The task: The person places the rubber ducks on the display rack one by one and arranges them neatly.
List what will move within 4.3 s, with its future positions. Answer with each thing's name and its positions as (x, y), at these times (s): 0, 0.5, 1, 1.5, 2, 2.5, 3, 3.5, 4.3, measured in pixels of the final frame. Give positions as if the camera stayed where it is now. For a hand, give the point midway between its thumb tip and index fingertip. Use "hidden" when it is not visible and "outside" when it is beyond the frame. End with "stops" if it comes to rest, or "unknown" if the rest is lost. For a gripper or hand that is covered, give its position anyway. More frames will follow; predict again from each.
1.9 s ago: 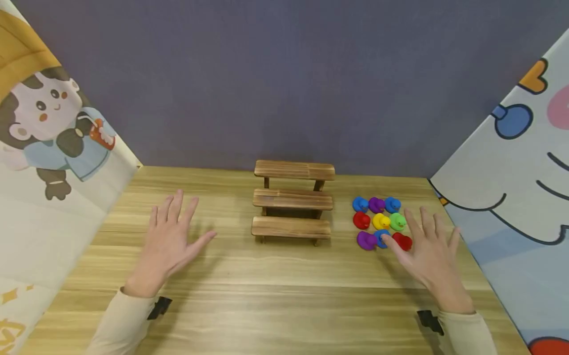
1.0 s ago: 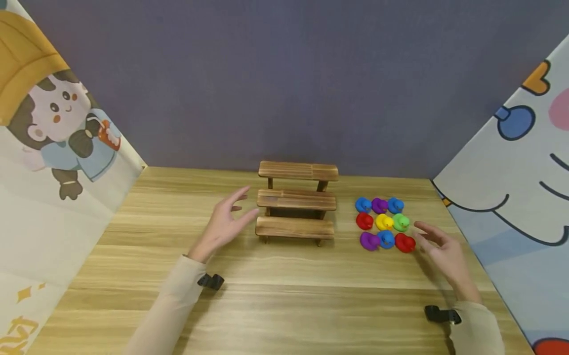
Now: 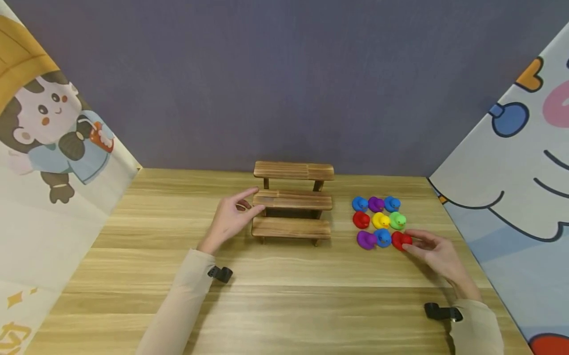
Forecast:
red rubber duck: (401, 241) (400, 239) (402, 236) (397, 226) (390, 214) (376, 204) (364, 196) (352, 190) (330, 178)
right hand: (409, 240) (409, 238) (412, 233) (409, 223) (402, 216) (386, 206) (372, 198) (359, 193) (339, 175)

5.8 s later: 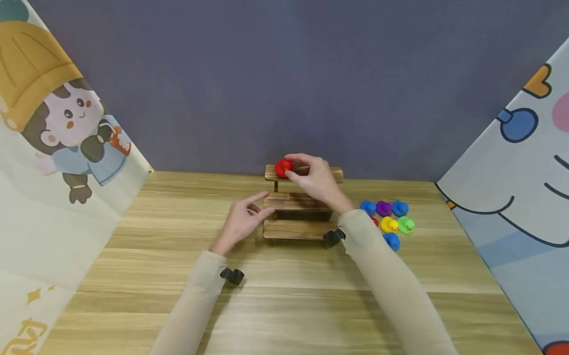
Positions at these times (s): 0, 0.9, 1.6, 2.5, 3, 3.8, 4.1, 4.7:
red rubber duck: (284, 168) (282, 169) (283, 171) (283, 179) stops
right hand: (287, 165) (284, 166) (283, 169) (293, 178) (323, 187) (381, 208) (402, 219) (424, 237)

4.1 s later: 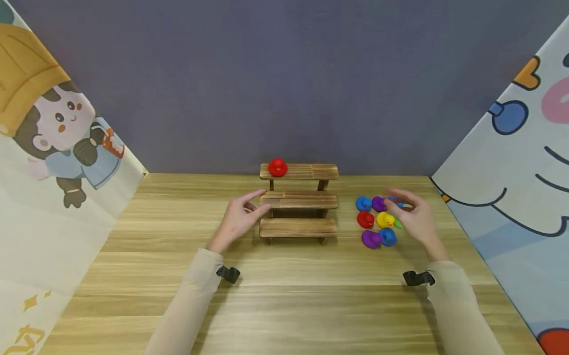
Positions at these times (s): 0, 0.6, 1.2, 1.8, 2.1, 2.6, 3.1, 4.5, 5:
green rubber duck: (398, 224) (398, 224) (402, 220) (402, 220) (402, 216) (396, 207) (382, 200) (345, 181) (332, 176)
right hand: (391, 197) (412, 212) (409, 220) (410, 220) (410, 214) (406, 206) (393, 200) (355, 181) (339, 174)

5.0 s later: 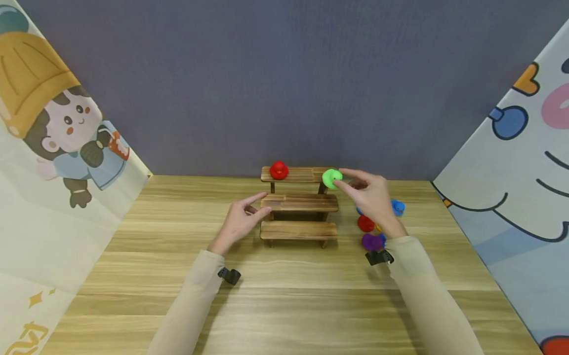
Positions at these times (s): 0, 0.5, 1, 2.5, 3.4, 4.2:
green rubber duck: (332, 178) (321, 175) (309, 171) (299, 170) stops
right hand: (339, 177) (327, 173) (314, 167) (303, 167) (328, 163) (354, 173)

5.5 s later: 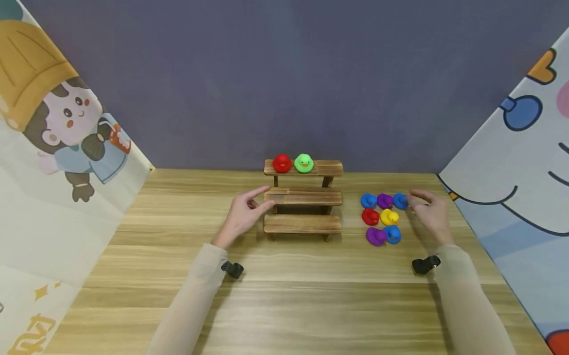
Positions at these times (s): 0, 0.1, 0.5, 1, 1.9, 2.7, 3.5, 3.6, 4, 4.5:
blue rubber duck: (401, 201) (401, 201) (401, 201) (402, 201) (402, 194) (383, 183) (363, 169) (360, 168) (349, 165) (337, 163)
right hand: (414, 194) (413, 195) (410, 197) (410, 199) (409, 192) (389, 181) (368, 167) (365, 166) (355, 163) (342, 159)

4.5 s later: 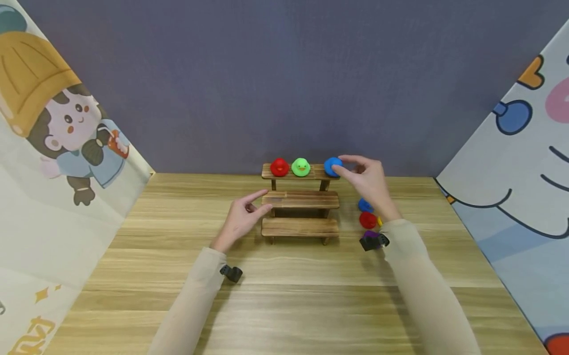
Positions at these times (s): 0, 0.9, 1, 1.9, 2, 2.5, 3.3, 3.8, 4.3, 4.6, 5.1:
blue rubber duck: (333, 167) (319, 160) stops
right hand: (339, 162) (323, 156) (323, 156) (334, 155) (337, 156) (352, 168) (370, 194) (384, 206) (389, 217) (388, 220) (388, 223)

